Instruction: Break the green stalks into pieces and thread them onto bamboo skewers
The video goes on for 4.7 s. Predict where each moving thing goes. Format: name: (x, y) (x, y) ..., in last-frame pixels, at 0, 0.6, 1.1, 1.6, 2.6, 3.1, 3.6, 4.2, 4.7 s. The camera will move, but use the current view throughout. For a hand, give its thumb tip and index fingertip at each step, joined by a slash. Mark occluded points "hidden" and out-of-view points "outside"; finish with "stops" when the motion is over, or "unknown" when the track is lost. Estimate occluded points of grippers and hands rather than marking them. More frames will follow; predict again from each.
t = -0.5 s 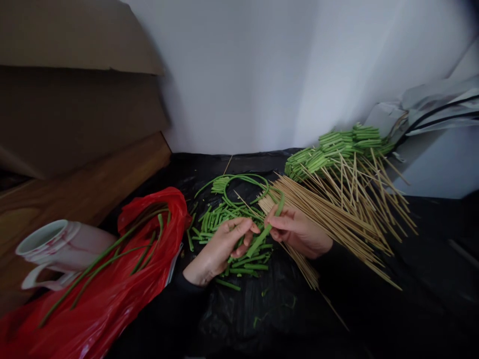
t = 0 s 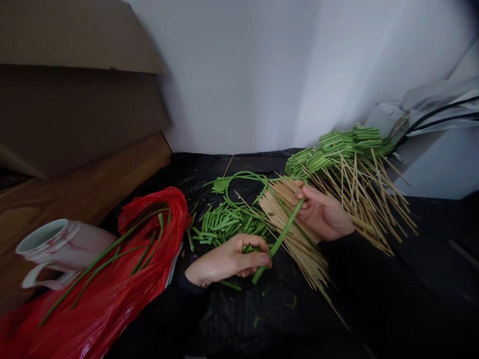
long green stalk: (284, 232) (276, 212) (280, 211) (281, 215) (278, 213) (275, 224) (273, 226) (274, 216) (272, 223)
handful of green stalk pieces: (249, 248) (242, 235) (239, 228) (221, 230) (238, 230) (234, 230) (237, 242) (234, 239) (232, 231)
left hand: (275, 258)/(267, 264) (263, 235)/(257, 240) (246, 214)/(243, 223) (233, 213)/(228, 220) (254, 219)/(249, 228) (243, 210)/(240, 223) (253, 220)/(254, 232) (250, 219)/(243, 229) (236, 208)/(234, 216)
right hand: (301, 188)/(300, 184) (284, 205)/(280, 206) (276, 216)/(272, 211) (279, 210)/(279, 220) (275, 214)/(279, 217) (263, 229)/(264, 226) (265, 232)/(265, 233) (276, 214)/(282, 219) (269, 223)/(274, 226)

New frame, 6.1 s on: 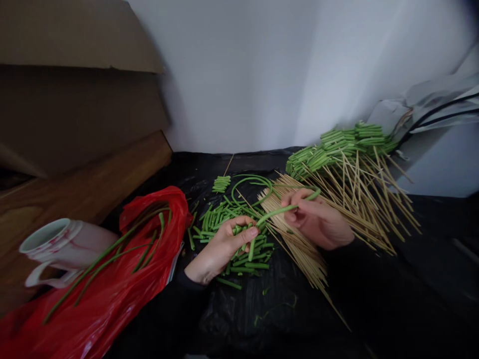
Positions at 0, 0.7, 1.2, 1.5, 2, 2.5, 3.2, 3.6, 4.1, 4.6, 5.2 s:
long green stalk: (280, 210) (276, 217) (276, 223) (274, 227) (276, 222) (278, 219) (273, 213) (271, 217) (269, 228) (274, 210) (280, 221)
handful of green stalk pieces: (240, 234) (235, 232) (232, 230) (235, 230) (241, 243) (245, 235) (244, 234) (241, 232) (241, 243) (242, 239) (213, 217)
left hand: (262, 229)/(256, 233) (245, 211)/(246, 221) (239, 210)/(243, 216) (241, 208)/(241, 220) (261, 233)/(259, 238) (270, 242)/(259, 240) (260, 227)/(256, 231) (250, 214)/(247, 223) (257, 223)/(254, 234) (260, 231)/(255, 236) (220, 199)/(215, 207)
right hand: (297, 201)/(297, 203) (273, 221)/(271, 216) (267, 231)/(263, 223) (264, 236)/(259, 230) (268, 228)/(273, 228) (264, 225)/(272, 226) (273, 211)/(280, 216) (267, 218)/(275, 223) (270, 228)/(274, 230) (285, 201)/(287, 212) (271, 226)/(276, 225)

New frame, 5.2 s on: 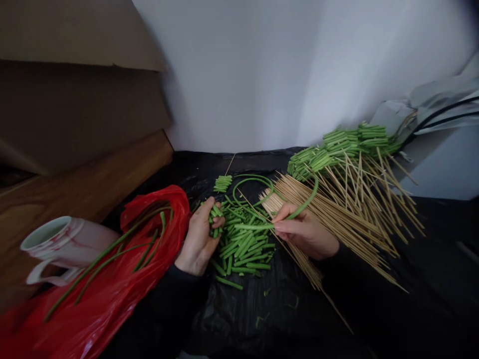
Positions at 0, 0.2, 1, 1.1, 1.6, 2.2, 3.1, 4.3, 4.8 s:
long green stalk: (283, 221) (284, 219) (285, 219) (285, 218) (286, 212) (285, 212) (282, 219) (289, 230) (289, 219)
left hand: (222, 198)/(217, 207) (218, 197)/(215, 200) (236, 214)/(246, 211) (248, 223)/(252, 215) (255, 229)/(257, 225) (254, 222)/(250, 220) (248, 216)/(241, 219) (274, 247)/(274, 256) (253, 223)/(252, 224)
right hand: (274, 226)/(279, 225) (276, 224)/(279, 222) (275, 225)/(279, 223) (273, 226)/(276, 224) (276, 215)/(280, 219) (273, 214)/(281, 220) (266, 225)/(271, 229) (275, 246)/(279, 243) (282, 223)/(287, 223)

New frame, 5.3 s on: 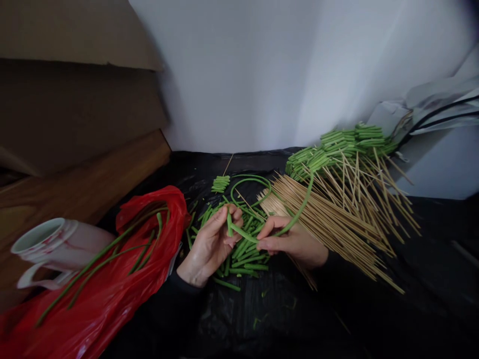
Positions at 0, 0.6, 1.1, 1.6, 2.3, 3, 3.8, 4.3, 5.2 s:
long green stalk: (280, 233) (279, 232) (283, 223) (283, 223) (279, 228) (280, 228) (275, 229) (277, 219) (276, 226)
left hand: (234, 208)/(235, 215) (268, 250)/(266, 257) (250, 220)/(247, 228) (247, 217)/(247, 221) (238, 214)/(254, 218) (250, 218)/(254, 217) (269, 244)/(263, 247) (264, 239)/(257, 241) (252, 224)/(255, 213)
right hand: (259, 246)/(261, 241) (266, 247)/(268, 243) (273, 226)/(277, 225) (270, 228)/(275, 227) (263, 233)/(268, 234) (264, 232)/(268, 233) (272, 223)/(273, 223) (274, 220)/(277, 221) (267, 226)/(272, 229)

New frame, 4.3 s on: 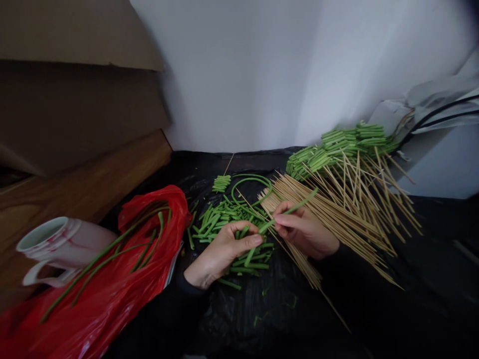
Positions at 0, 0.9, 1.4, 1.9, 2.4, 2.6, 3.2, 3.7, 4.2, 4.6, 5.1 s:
long green stalk: (277, 218) (276, 225) (274, 230) (275, 229) (271, 231) (270, 231) (265, 228) (268, 224) (252, 237) (259, 234) (261, 229)
left hand: (264, 238)/(257, 240) (252, 223)/(255, 212) (252, 222)/(250, 222) (246, 213)/(253, 219) (269, 246)/(261, 247) (269, 244)/(266, 246) (255, 245)/(260, 253) (266, 240)/(257, 242) (228, 203)/(226, 214) (256, 225)/(254, 241) (259, 234)/(257, 244)
right hand: (273, 219)/(277, 220) (267, 225)/(272, 228) (263, 233)/(267, 235) (268, 232)/(274, 234) (269, 221)/(272, 224) (269, 221)/(273, 224) (270, 221)/(273, 225) (276, 211)/(279, 215) (258, 238)/(265, 245) (265, 229)/(272, 240) (269, 222)/(262, 225)

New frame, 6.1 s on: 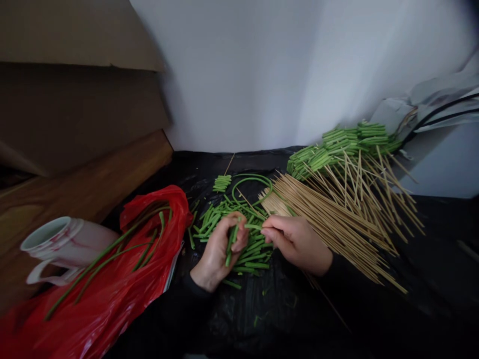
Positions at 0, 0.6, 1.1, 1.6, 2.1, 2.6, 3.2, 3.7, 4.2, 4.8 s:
long green stalk: (256, 227) (257, 231) (261, 237) (266, 231) hidden hidden hidden hidden hidden hidden
long green stalk: (250, 175) (250, 175) (250, 175) (250, 175) (250, 175) (250, 175) (297, 198) (292, 206) (289, 212) (282, 219)
left hand: (239, 219)/(236, 228) (256, 223)/(249, 235) (263, 237)/(258, 246) (219, 200)/(221, 205) (234, 210)/(235, 200) (244, 219)/(246, 210) (243, 218)/(247, 211) (246, 223)/(255, 221) (258, 235)/(263, 230) (234, 208)/(233, 211)
right hand: (263, 231)/(266, 242) (262, 235)/(262, 242) (264, 236)/(270, 248) (266, 226)/(268, 235) (281, 212)/(296, 224) (295, 216)/(301, 221) (300, 196)/(297, 194) (289, 209)/(294, 206) (275, 224)/(278, 222) (261, 231)/(263, 232)

